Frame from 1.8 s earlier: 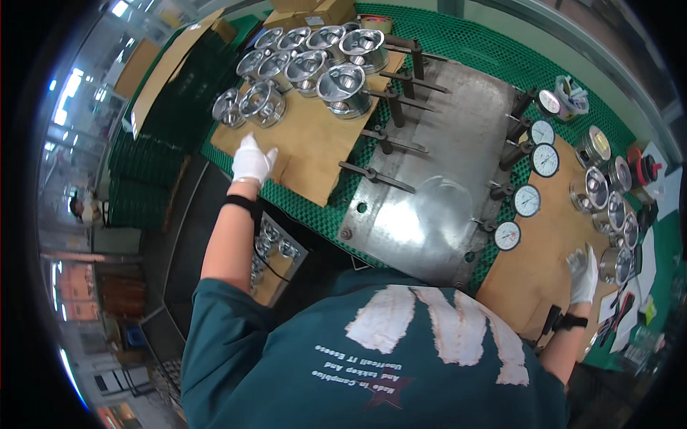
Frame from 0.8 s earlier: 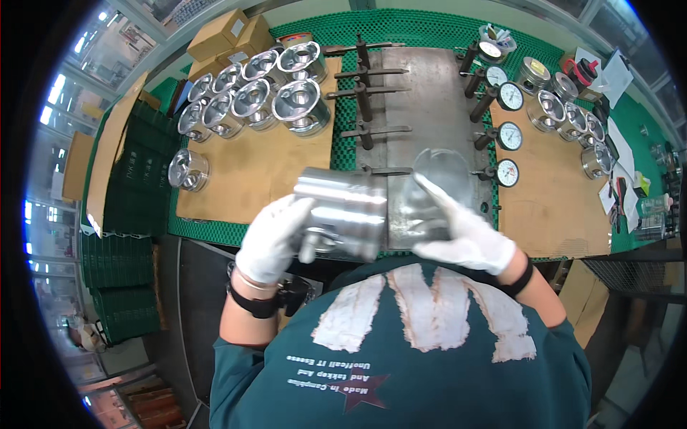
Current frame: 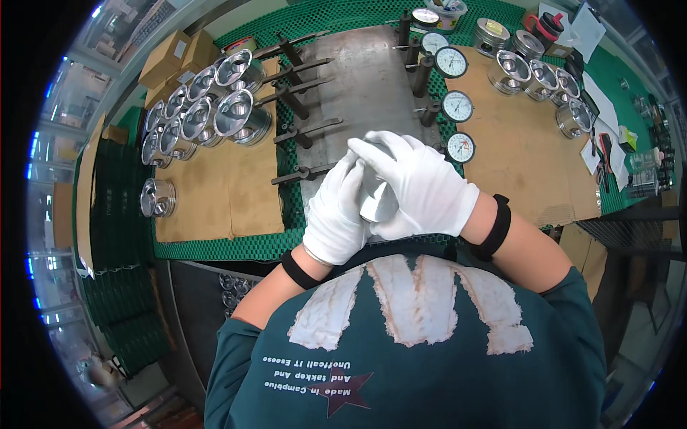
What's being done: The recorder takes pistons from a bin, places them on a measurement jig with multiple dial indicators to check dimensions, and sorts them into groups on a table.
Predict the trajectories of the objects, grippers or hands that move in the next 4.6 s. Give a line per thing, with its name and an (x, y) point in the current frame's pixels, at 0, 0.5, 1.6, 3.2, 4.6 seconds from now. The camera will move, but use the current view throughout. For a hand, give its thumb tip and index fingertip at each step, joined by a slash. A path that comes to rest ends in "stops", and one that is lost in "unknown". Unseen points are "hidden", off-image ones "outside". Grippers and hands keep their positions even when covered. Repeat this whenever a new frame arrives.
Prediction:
shiny aluminium piston: (376, 182) (387, 160) (390, 157) (550, 111) (550, 111)
shiny aluminium piston: (158, 197) (158, 197) (158, 197) (158, 197) (350, 188)
left hand: (375, 205)/(360, 161) (380, 188)/(376, 164) (388, 185)/(374, 153) (260, 132)/(243, 117) (307, 228)/(307, 198)
right hand: (383, 217)/(362, 140) (408, 221)/(413, 175) (416, 218)/(428, 165) (567, 230)/(563, 224) (333, 260)/(355, 157)

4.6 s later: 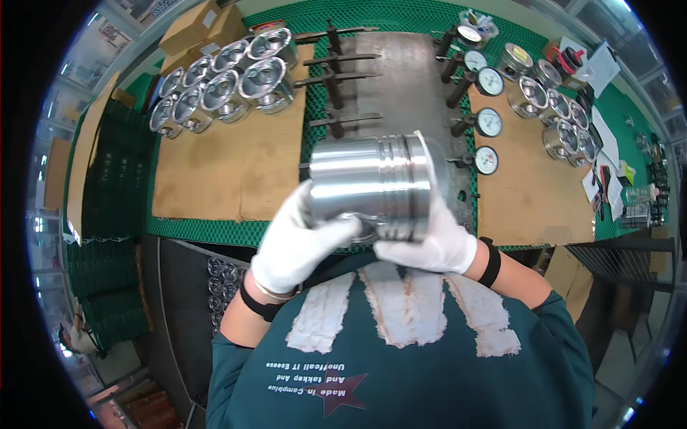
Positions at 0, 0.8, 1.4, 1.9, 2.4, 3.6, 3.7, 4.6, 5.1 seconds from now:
shiny aluminium piston: (370, 188) (361, 180) (400, 162) (398, 159) (512, 229) hidden hidden hidden hidden
pair of aluminium pistons: hidden hidden hidden hidden hidden (279, 275) (279, 275) (288, 265) (299, 260)
left hand: (350, 218)/(350, 188) (406, 202)/(401, 181) (415, 182)/(410, 160) (414, 181)/(407, 160) (504, 216)/(513, 161) (278, 384)/(275, 387) (270, 379)/(268, 381) (279, 298)/(276, 292) (292, 287)/(289, 283)
right hand: (387, 252)/(394, 156) (419, 225)/(427, 181) (425, 215)/(443, 174) (424, 213)/(440, 174) (554, 193)/(522, 176) (564, 69)/(566, 52) (482, 127)/(470, 74) (293, 266)/(283, 260) (293, 260)/(296, 253)

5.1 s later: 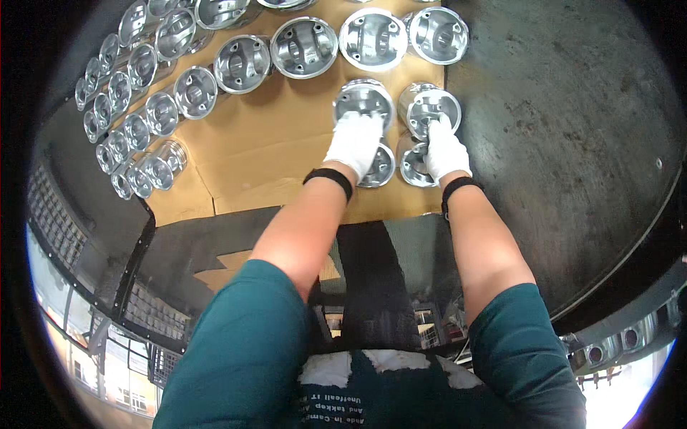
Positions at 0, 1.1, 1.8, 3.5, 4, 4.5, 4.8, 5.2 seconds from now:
pair of aluminium pistons: (427, 134) (609, 349) (615, 309) hidden hidden hidden hidden hidden
pair of aluminium pistons: (367, 131) outside (649, 353) hidden hidden hidden hidden hidden
pair of aluminium pistons: (406, 38) (406, 38) hidden (412, 60) (410, 73) (437, 250) outside hidden
pair of aluminium pistons: (274, 56) (274, 56) hidden (284, 67) (281, 94) (193, 246) (152, 278) (191, 352)
left hand: (368, 135)/(370, 120) outside (654, 342)/(657, 333) (307, 61)/(267, 65) (288, 100)/(269, 89) (194, 250)/(176, 222) (159, 284)/(125, 254) (195, 359)/(145, 322)
right hand: (432, 131)/(437, 122) (600, 386)/(614, 369) (614, 344)/(628, 332) (384, 61)/(434, 56) (397, 86)/(432, 70) (434, 269)/(471, 203) outside/(598, 379) unknown

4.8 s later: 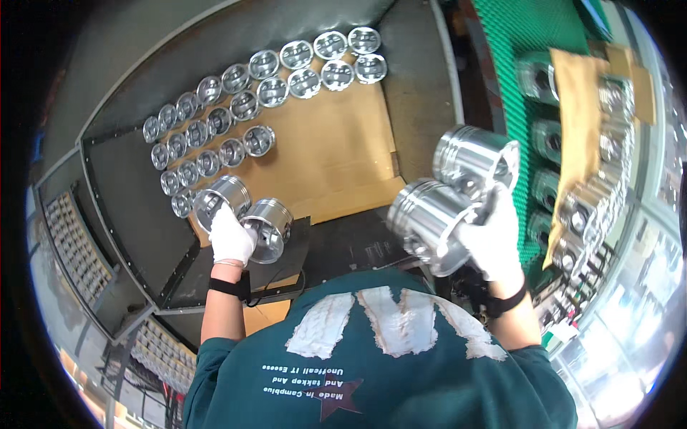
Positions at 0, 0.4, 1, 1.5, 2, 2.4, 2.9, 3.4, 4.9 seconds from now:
pair of aluminium pistons: (451, 198) (579, 195) (575, 143) (574, 142) (589, 151) (597, 140) stops
pair of aluminium pistons: (245, 217) (273, 234) (506, 142) (595, 99) (602, 99) stops
pair of aluminium pistons: (367, 55) (367, 55) (367, 55) (367, 55) (367, 55) (367, 55) (367, 55) (376, 56) (395, 166)
shiny aluminium piston: (304, 83) (304, 83) (304, 83) (304, 83) (304, 83) (304, 83) (304, 83) (312, 83) (319, 210)
shiny aluminium piston: (296, 55) (296, 55) (296, 55) (296, 55) (296, 55) (296, 55) (296, 55) (304, 54) (280, 186)
left hand: (247, 222)/(227, 205) (273, 245)/(256, 211) (506, 155)/(545, 128) (611, 105)/(607, 99) (313, 157)/(320, 120) (234, 244)/(225, 226) (270, 129)/(273, 120) (299, 73)/(302, 56) (302, 201)/(292, 194)
right hand: (465, 223)/(482, 188) (597, 214)/(611, 193) (581, 168)/(589, 156) (581, 163)/(602, 144) (600, 171)/(618, 148) (471, 214)/(473, 170) (392, 101)/(393, 83) (375, 63)/(371, 44) (400, 173)/(404, 160)

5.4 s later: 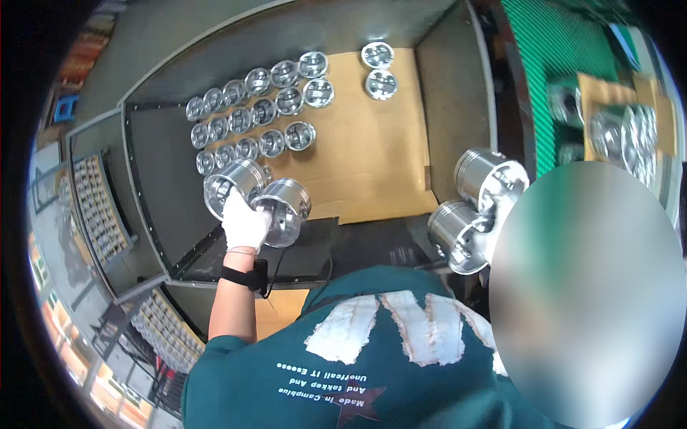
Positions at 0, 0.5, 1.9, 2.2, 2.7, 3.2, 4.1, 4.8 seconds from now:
pair of aluminium pistons: (478, 209) (613, 292) (618, 270) (623, 266) (619, 287) stops
shiny aluminium piston: (281, 211) (302, 251) (622, 261) (625, 252) (545, 362) (551, 381) (561, 345) (564, 329)
shiny aluminium piston: (235, 188) (264, 219) (646, 240) stops
left hand: (264, 205)/(235, 184) (285, 240)/(263, 209) (633, 259)/(644, 255) (609, 276)/(613, 261) (555, 383)/(552, 376) (532, 406)/(535, 390) (548, 348)/(566, 346) (557, 336)/(569, 338)
right hand: (484, 228)/(495, 199) (592, 328)/(610, 309) (613, 275)/(631, 263) (616, 274)/(634, 257) (517, 378)/(536, 349) (534, 390)/(560, 367) (549, 345)/(577, 340) (538, 335)/(544, 322)

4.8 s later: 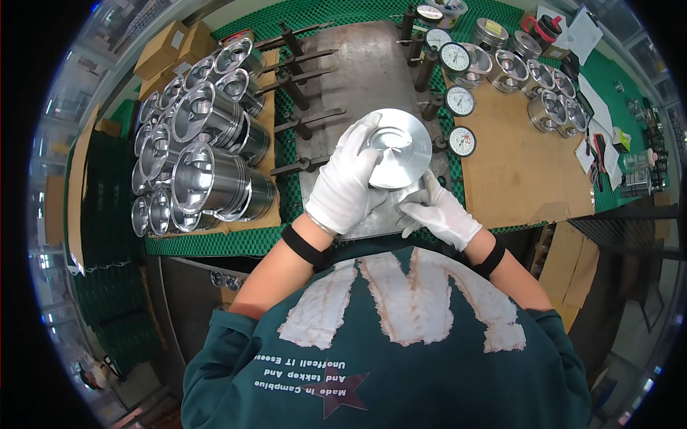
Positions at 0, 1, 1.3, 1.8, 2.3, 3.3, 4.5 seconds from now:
shiny aluminium piston: (393, 150) (406, 168) (548, 151) hidden hidden hidden hidden
left hand: (385, 183)/(378, 160) (391, 182)/(382, 143) (413, 157)/(419, 88) (306, 216)/(275, 196) (215, 182)/(188, 168) (234, 160)/(208, 149) (218, 176)/(202, 166)
right hand: (403, 206)/(414, 172) (427, 208)/(437, 152) (566, 155)/(546, 135) (533, 107)/(525, 108) unknown

